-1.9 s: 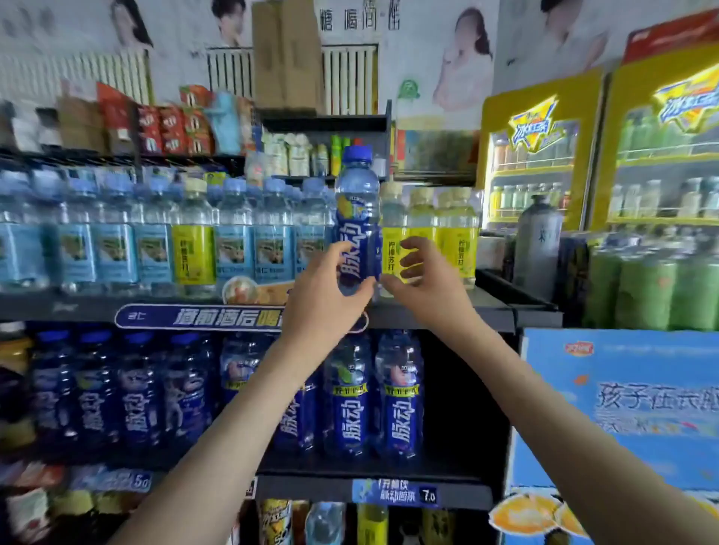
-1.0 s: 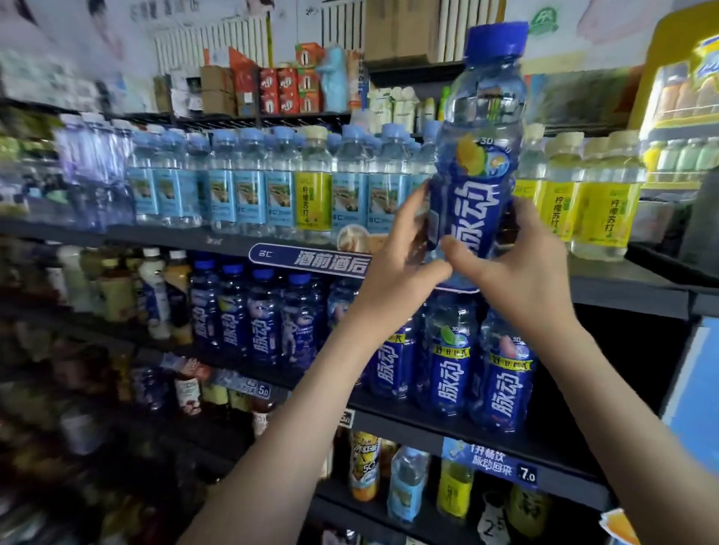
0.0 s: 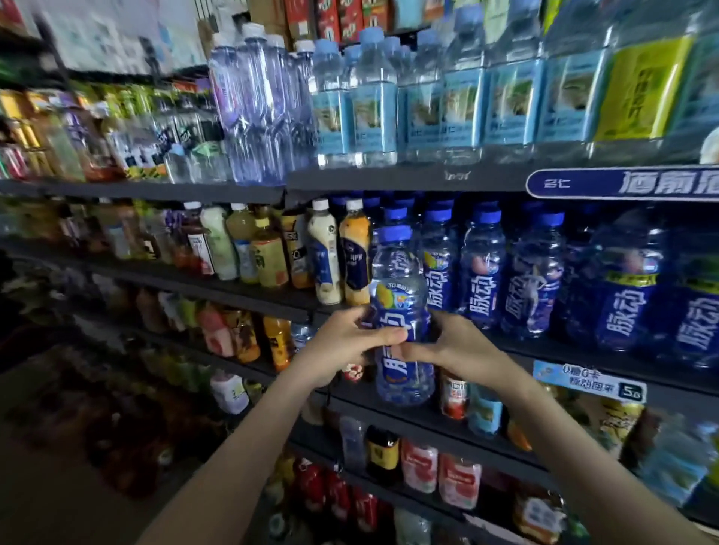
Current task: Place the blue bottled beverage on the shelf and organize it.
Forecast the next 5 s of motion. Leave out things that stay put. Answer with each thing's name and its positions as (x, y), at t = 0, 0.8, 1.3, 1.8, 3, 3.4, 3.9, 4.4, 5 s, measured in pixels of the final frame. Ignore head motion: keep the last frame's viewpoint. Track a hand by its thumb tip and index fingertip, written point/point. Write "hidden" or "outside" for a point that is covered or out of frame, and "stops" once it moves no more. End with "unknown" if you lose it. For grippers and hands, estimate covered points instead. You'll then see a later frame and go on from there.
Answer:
blue Mizone drink bottle: (400, 315) (369, 291) (388, 287) (384, 275) (307, 263) (313, 253) (314, 251) (321, 248) (323, 248)
white milk tea bottle with blue label: (325, 253) (325, 253) (325, 253) (318, 241) (250, 260) (255, 262) (267, 261) (263, 263) (266, 273)
left hand: (412, 335)/(400, 319) (344, 246)/(337, 213) (369, 243)/(340, 197) (366, 243)/(347, 208) (255, 270)/(249, 263) (258, 274)/(248, 264) (269, 271)/(262, 260) (265, 268)/(258, 262) (266, 279)/(261, 276)
right hand: (390, 350)/(397, 327) (349, 324)/(372, 303) (369, 316)/(386, 302) (364, 305)/(381, 291) (292, 289)/(311, 266) (298, 271)/(326, 255) (307, 280)/(328, 250) (303, 273)/(335, 248) (310, 274)/(339, 249)

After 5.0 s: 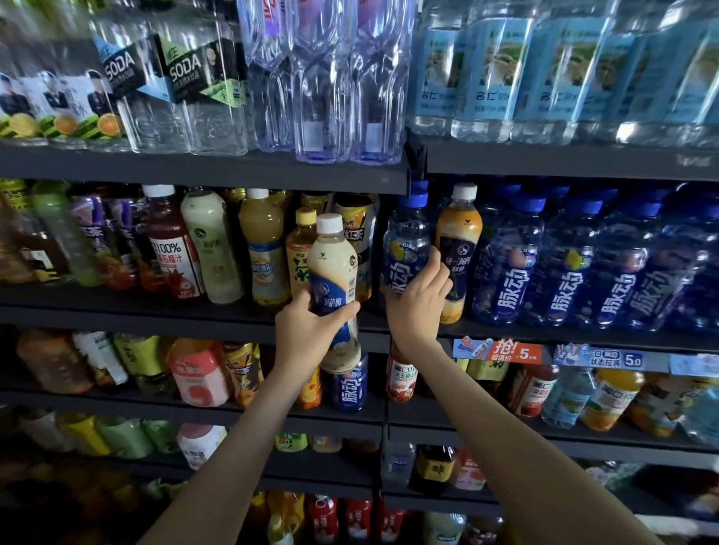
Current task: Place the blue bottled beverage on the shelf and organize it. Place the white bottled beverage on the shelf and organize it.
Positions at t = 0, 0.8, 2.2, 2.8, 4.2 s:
white milk tea bottle with blue label: (334, 292) (301, 371) (211, 342) outside outside
left hand: (353, 303)/(330, 297) (314, 381)/(300, 361) (167, 328)/(174, 315) outside outside
right hand: (387, 286)/(434, 250) (287, 375)/(295, 361) (200, 352)/(216, 328) outside outside

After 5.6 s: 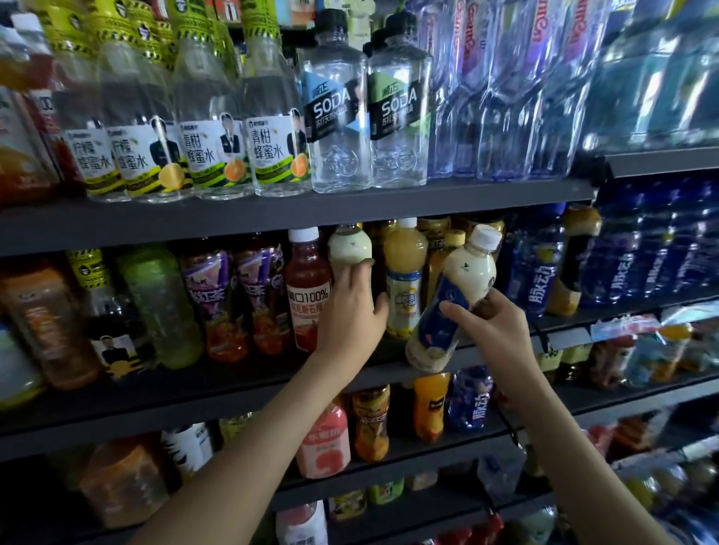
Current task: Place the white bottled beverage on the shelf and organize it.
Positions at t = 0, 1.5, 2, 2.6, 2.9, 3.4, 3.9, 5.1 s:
white milk tea bottle with blue label: (454, 299) outside outside (56, 494) outside outside outside outside
left hand: (385, 292)/(371, 257) outside outside outside outside outside outside outside
right hand: (441, 303)/(455, 302) outside outside (30, 526)/(54, 481) outside outside outside outside

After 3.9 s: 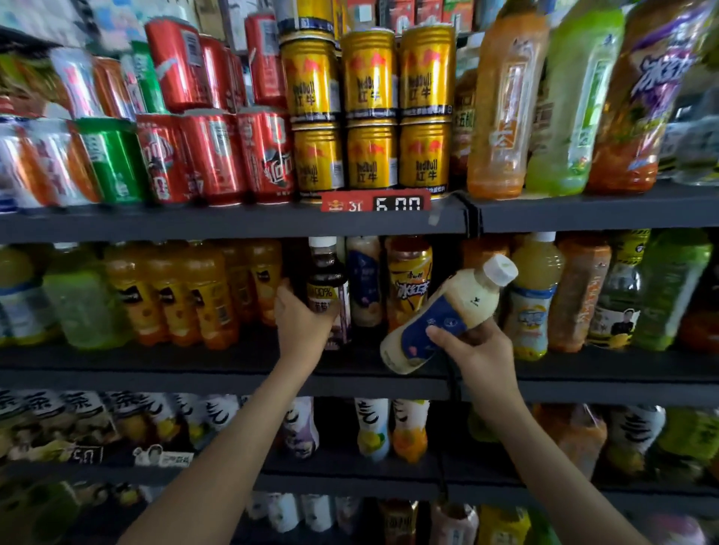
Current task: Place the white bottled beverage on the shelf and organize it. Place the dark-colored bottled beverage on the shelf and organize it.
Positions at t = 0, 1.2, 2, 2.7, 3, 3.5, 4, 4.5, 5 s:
white milk tea bottle with blue label: (447, 316) (356, 296) (370, 296) stops
dark grape juice bottle: (327, 294) (265, 309) (397, 329) outside outside outside outside outside outside
green tea bottle with white cap: (575, 96) (575, 96) (575, 96) (575, 96) (575, 96) (575, 96) (575, 96) (584, 80) (575, 79)
left hand: (339, 299)/(294, 279) (296, 330)/(261, 296) (417, 364)/(399, 326) outside outside (544, 123)/(493, 94) (630, 142)/(567, 86) (609, 122)/(550, 82) (633, 129)/(567, 112)
right hand: (429, 329)/(446, 310) (347, 297)/(367, 290) (375, 331)/(401, 293) outside outside outside outside outside outside

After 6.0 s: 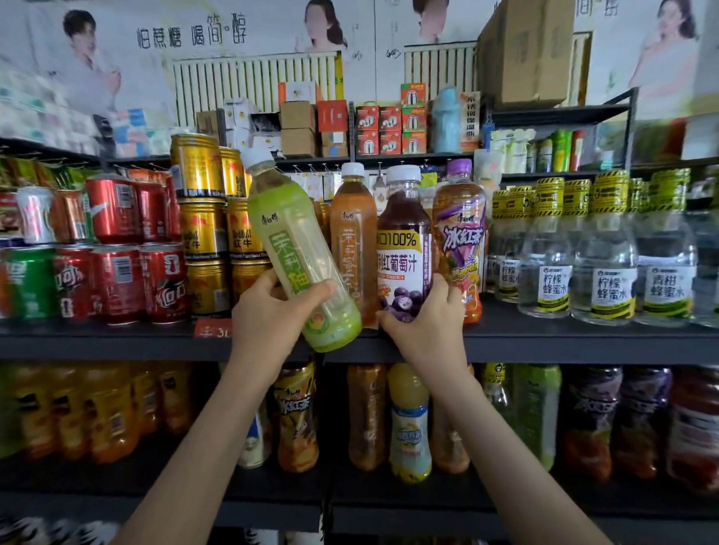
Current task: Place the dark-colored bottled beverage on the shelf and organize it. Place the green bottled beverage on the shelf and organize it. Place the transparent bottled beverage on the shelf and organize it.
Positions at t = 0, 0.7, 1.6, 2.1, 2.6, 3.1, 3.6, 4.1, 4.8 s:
green tea bottle with white cap: (301, 254) (302, 261) (522, 421) (626, 457) (589, 433) (596, 431) (521, 420) (514, 417) (501, 412)
clear honey water bottle with yellow striped neck: (495, 393) (495, 393) (495, 393) (495, 393) (498, 406) (512, 419) (487, 452) (475, 470) (485, 442)
left hand: (332, 281)/(313, 269) (337, 299)/(315, 282) (542, 487)/(503, 431) (527, 463)/(501, 425) (512, 385)/(477, 355) (532, 402)/(500, 389) (496, 425)/(483, 402) (479, 437)/(474, 423) (496, 409)/(481, 388)
right hand: (380, 310)/(431, 269) (384, 300)/(424, 267) (492, 449)/(522, 419) (615, 472)/(618, 460) (578, 455)/(585, 434) (584, 444)/(590, 433) (517, 439)/(533, 412) (513, 459)/(541, 427) (507, 423)/(525, 412)

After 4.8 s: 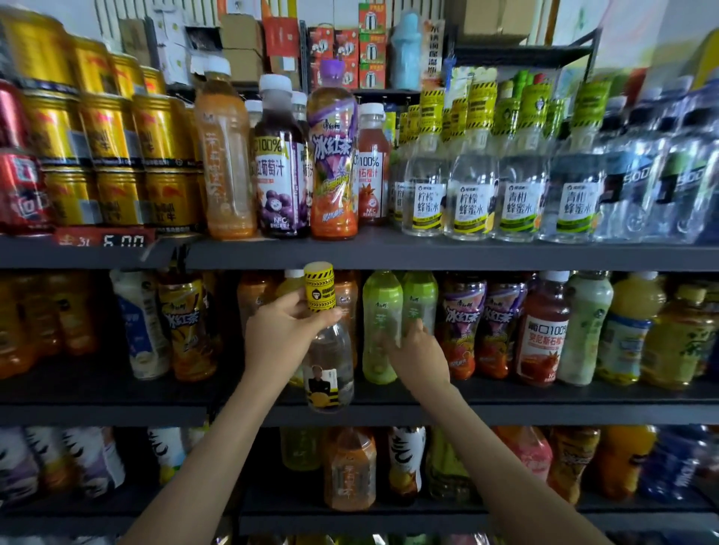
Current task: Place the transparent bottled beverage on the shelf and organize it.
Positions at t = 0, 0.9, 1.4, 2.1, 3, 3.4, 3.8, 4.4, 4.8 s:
clear honey water bottle with yellow striped neck: (326, 337) (448, 169) (508, 171) (596, 173) (428, 172) stops
left hand: (343, 310)/(333, 293) (467, 167)/(442, 145) (520, 180)/(480, 182) (622, 205)/(550, 157) (446, 193)/(397, 180) (455, 188)/(406, 178) (427, 211)/(385, 178) (245, 210)/(221, 185) (270, 238)/(269, 213)
right hand: (380, 333)/(404, 326) (425, 209)/(459, 183) (507, 198)/(489, 182) (607, 181)/(581, 183) (491, 208)/(498, 194) (491, 213)/(495, 200) (458, 230)/(462, 211) (317, 184)/(359, 167) (322, 194)/(344, 191)

